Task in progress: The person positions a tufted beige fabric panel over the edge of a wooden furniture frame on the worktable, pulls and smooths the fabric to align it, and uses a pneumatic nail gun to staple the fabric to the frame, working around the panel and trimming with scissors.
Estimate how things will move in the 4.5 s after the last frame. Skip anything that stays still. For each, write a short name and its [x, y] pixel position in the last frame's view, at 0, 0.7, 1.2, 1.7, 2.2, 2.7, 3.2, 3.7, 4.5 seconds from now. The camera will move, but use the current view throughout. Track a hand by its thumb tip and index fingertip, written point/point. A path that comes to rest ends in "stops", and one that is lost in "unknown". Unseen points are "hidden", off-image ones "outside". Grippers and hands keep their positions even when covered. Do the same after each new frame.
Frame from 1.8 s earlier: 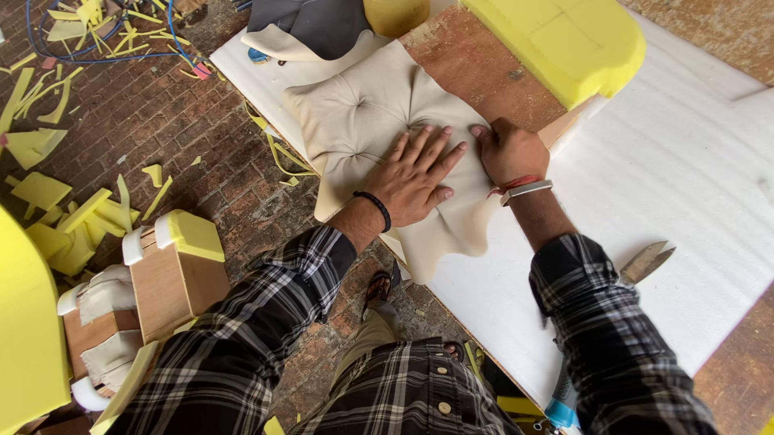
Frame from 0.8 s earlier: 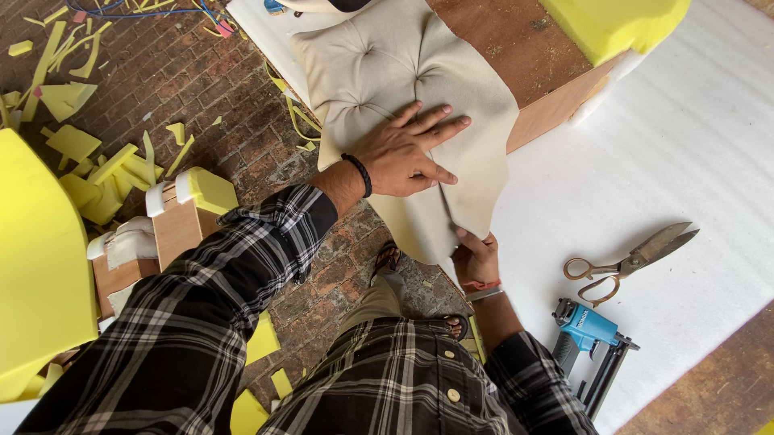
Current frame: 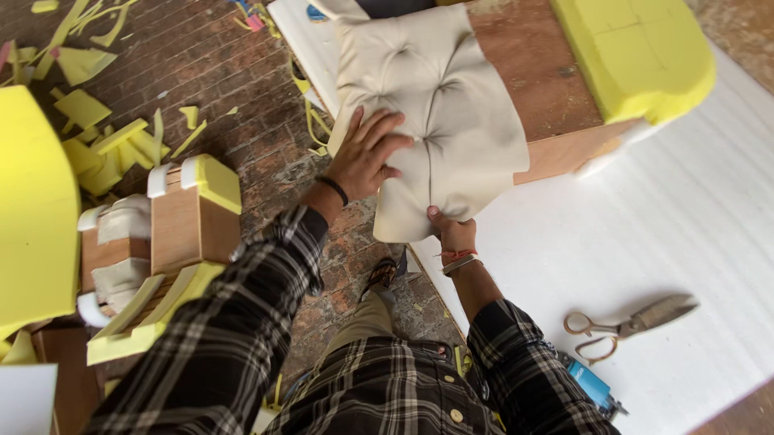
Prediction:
tufted beige fabric panel: [426, 118] [401, 109] [392, 101] [388, 123] [374, 117] [364, 100] [361, 103] [354, 95] [328, 69]
blue pneumatic nail gun: [588, 384] [588, 384] [588, 384] [588, 384] [535, 372] [372, 208] [360, 209] [423, 222] [432, 224]
left hand: [411, 175]/[415, 140] [413, 195]/[418, 136] [403, 182]/[400, 138] [396, 180]/[385, 140] [388, 180]/[379, 138] [373, 160]/[366, 122] [367, 159]/[360, 125] [356, 160]/[352, 116] [376, 133]/[393, 90]
right hand: [433, 208]/[443, 203] [411, 190]/[420, 187] [400, 176]/[406, 178] [474, 319]/[485, 314] [494, 366]/[540, 385] [363, 211]/[367, 197] [347, 206]/[351, 194] [401, 226]/[433, 219] [436, 118]/[416, 123]

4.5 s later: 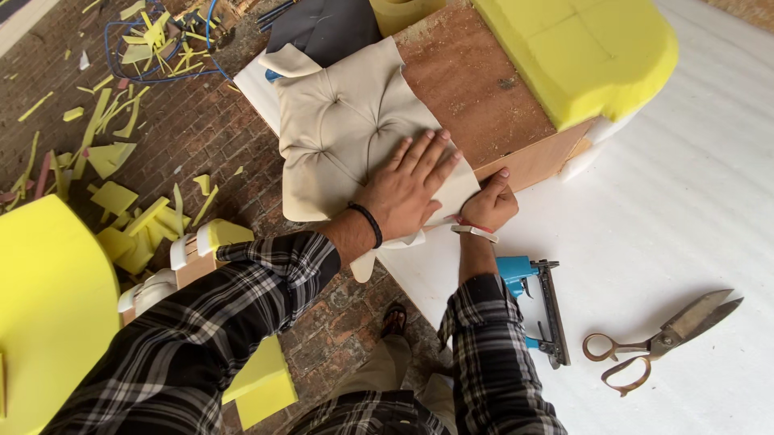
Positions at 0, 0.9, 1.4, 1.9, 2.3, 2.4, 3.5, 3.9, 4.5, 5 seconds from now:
tufted beige fabric panel: [363, 139] [363, 153] [363, 160] [357, 161] [354, 169] [350, 172] [361, 164] [365, 160] [367, 158] [371, 150]
blue pneumatic nail gun: [532, 302] [532, 302] [521, 305] [464, 258] [441, 273] [437, 271] [412, 268] [406, 269] [475, 276] [509, 305]
left hand: [439, 205]/[454, 150] [424, 204]/[471, 179] [426, 208]/[473, 185] [414, 214]/[464, 186] [415, 218]/[462, 190] [412, 229]/[454, 193] [385, 227]/[412, 165] [387, 223]/[418, 163] [406, 234]/[426, 163] [393, 166]/[370, 124]
right hand: [510, 168]/[479, 174] [456, 213]/[471, 219] [498, 313]/[534, 298] [452, 257]/[452, 250] [426, 273]/[427, 267] [424, 275]/[427, 267] [402, 278]/[411, 277] [393, 275]/[399, 271] [457, 274]/[466, 275] [508, 231]/[517, 212]

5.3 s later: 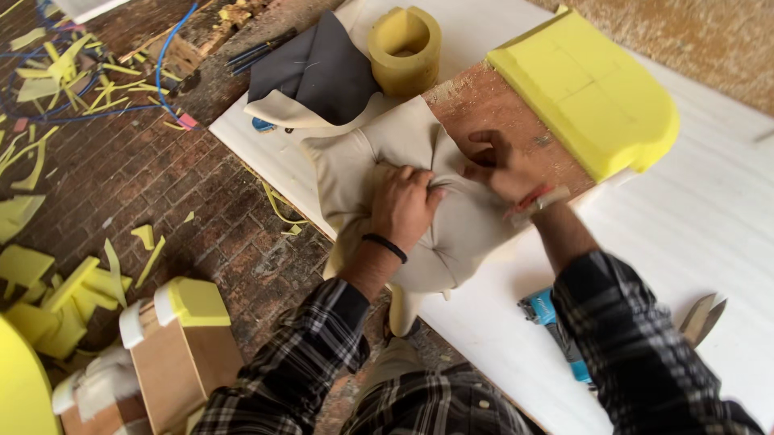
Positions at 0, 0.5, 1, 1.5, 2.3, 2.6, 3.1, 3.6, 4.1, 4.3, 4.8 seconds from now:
tufted beige fabric panel: [411, 203] [428, 219] [422, 225] [430, 229] [424, 223] [429, 217] [427, 211] [427, 207] [425, 200] [425, 203] [417, 206]
blue pneumatic nail gun: [556, 329] [556, 329] [556, 329] [556, 329] [556, 329] [556, 329] [556, 329] [570, 314] [523, 164] [509, 155] [547, 179]
left hand: [443, 192]/[430, 179] [476, 199]/[459, 197] [469, 201]/[454, 197] [471, 195]/[464, 193] [472, 250]/[466, 196] [481, 228]/[473, 181] [475, 221]/[468, 179] [475, 209]/[470, 169] [475, 209]/[469, 166] [477, 210]/[469, 167] [478, 246]/[486, 208]
right hand: [466, 171]/[473, 137] [485, 183]/[487, 159] [482, 185]/[489, 165] [474, 188]/[481, 179] [484, 178]/[492, 183] [484, 172]/[496, 179] [599, 273]/[592, 276] [561, 334]/[602, 311] [523, 189]/[538, 190] [508, 181]/[524, 189] [549, 205]/[567, 205]

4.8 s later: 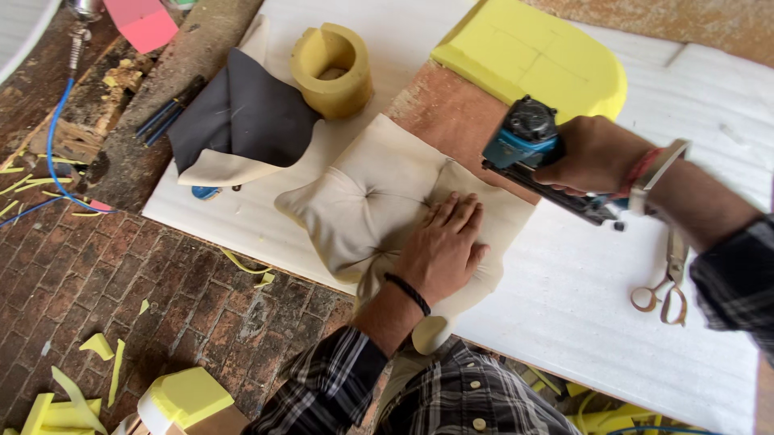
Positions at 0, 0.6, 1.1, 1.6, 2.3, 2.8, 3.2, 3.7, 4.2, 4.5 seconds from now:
blue pneumatic nail gun: [532, 155] [621, 157] [571, 178] [506, 173] [451, 151] [613, 191] [478, 113] [345, 85] [386, 121] [435, 151]
left hand: [479, 237]/[472, 198] [494, 247]/[488, 212] [480, 229]/[481, 210] [473, 219]/[474, 194] [468, 209]/[471, 198] [449, 200]/[432, 168] [395, 173]/[382, 140] [401, 166]/[388, 140] [409, 174]/[395, 147] [409, 176]/[397, 150]
right hand: [534, 177]/[548, 171] [587, 185]/[591, 175] [548, 178]/[558, 177] [524, 158]/[539, 158] [468, 158]/[503, 147] [575, 206]/[590, 194] [491, 146]/[502, 120] [393, 100]/[410, 96] [446, 126]/[463, 120] [472, 154]/[493, 151]

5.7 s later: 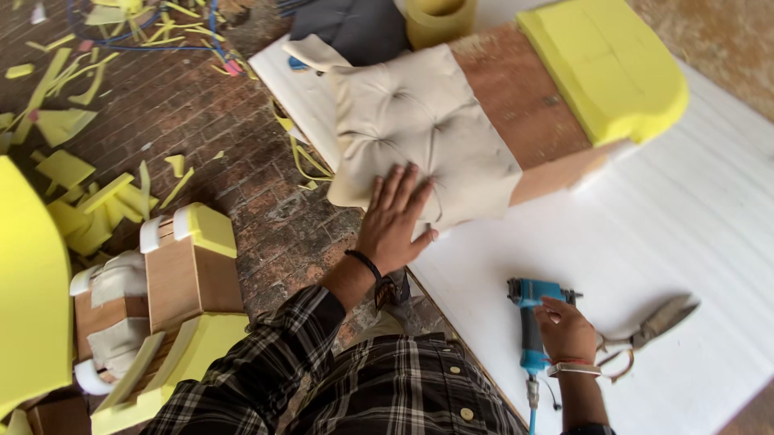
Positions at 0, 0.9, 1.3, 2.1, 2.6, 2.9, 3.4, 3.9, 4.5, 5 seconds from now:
tufted beige fabric panel: [417, 143] [428, 211] [438, 242] [421, 240] [397, 239] [406, 231] [408, 238] [408, 245] [417, 240] [425, 248]
wooden furniture frame with yellow foam: [522, 99] [523, 149] [526, 167] stops
left hand: [435, 229]/[427, 176] [378, 150]/[381, 145] [384, 193]/[395, 175] [438, 248]/[443, 250] [415, 272]/[422, 277] [418, 269]/[429, 271] [416, 261]/[423, 266] [407, 269]/[407, 266] [389, 268]/[393, 280] [385, 267]/[407, 284]
right hand: [536, 306]/[543, 297] [436, 306]/[500, 271] [398, 332]/[407, 338] [386, 314]/[384, 316] [389, 306]/[403, 299] [416, 291]/[432, 281] [385, 301]/[410, 305] [378, 305]/[394, 312] [378, 311]/[395, 310] [396, 306]/[401, 306]

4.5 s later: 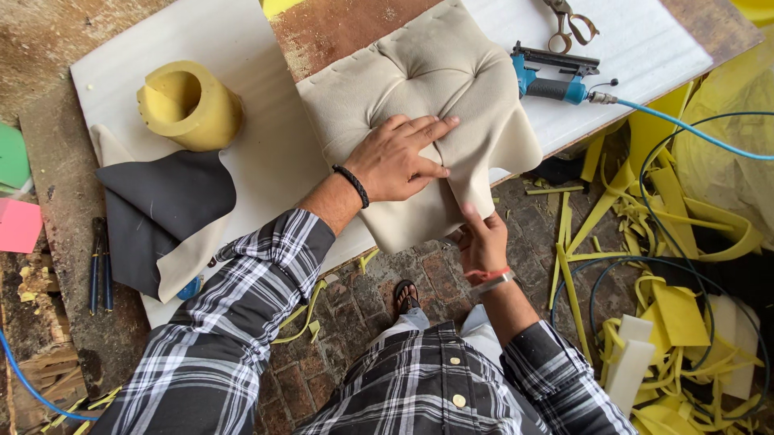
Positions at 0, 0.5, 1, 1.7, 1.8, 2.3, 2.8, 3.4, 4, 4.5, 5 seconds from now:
tufted beige fabric panel: [417, 121] [423, 125] [413, 105] [407, 105] [406, 102] [407, 104] [409, 107] [412, 111] [416, 111] [420, 114] [407, 103]
blue pneumatic nail gun: [551, 76] [551, 76] [551, 76] [551, 76] [551, 76] [531, 68] [574, 161] [473, 187] [468, 188] [465, 195] [539, 168]
wooden furniture frame with yellow foam: [351, 27] [351, 27] [332, 43] [362, 24] stops
left hand: [431, 179]/[445, 177] [428, 186]/[451, 164] [436, 168]/[429, 102] [422, 157]/[417, 105] [418, 158]/[414, 108] [411, 157]/[407, 109] [409, 144]/[412, 111] [412, 145]/[416, 105] [413, 144]/[420, 102] [416, 148]/[421, 99] [427, 161]/[411, 117]
right hand: [468, 211]/[467, 197] [461, 201]/[461, 199] [424, 159]/[423, 170] [483, 153]/[481, 150] [517, 130]/[515, 120] [530, 96]/[526, 45] [570, 184]/[566, 153] [482, 200]/[451, 170] [470, 202]/[454, 170] [474, 207]/[455, 178] [537, 192]/[539, 159]

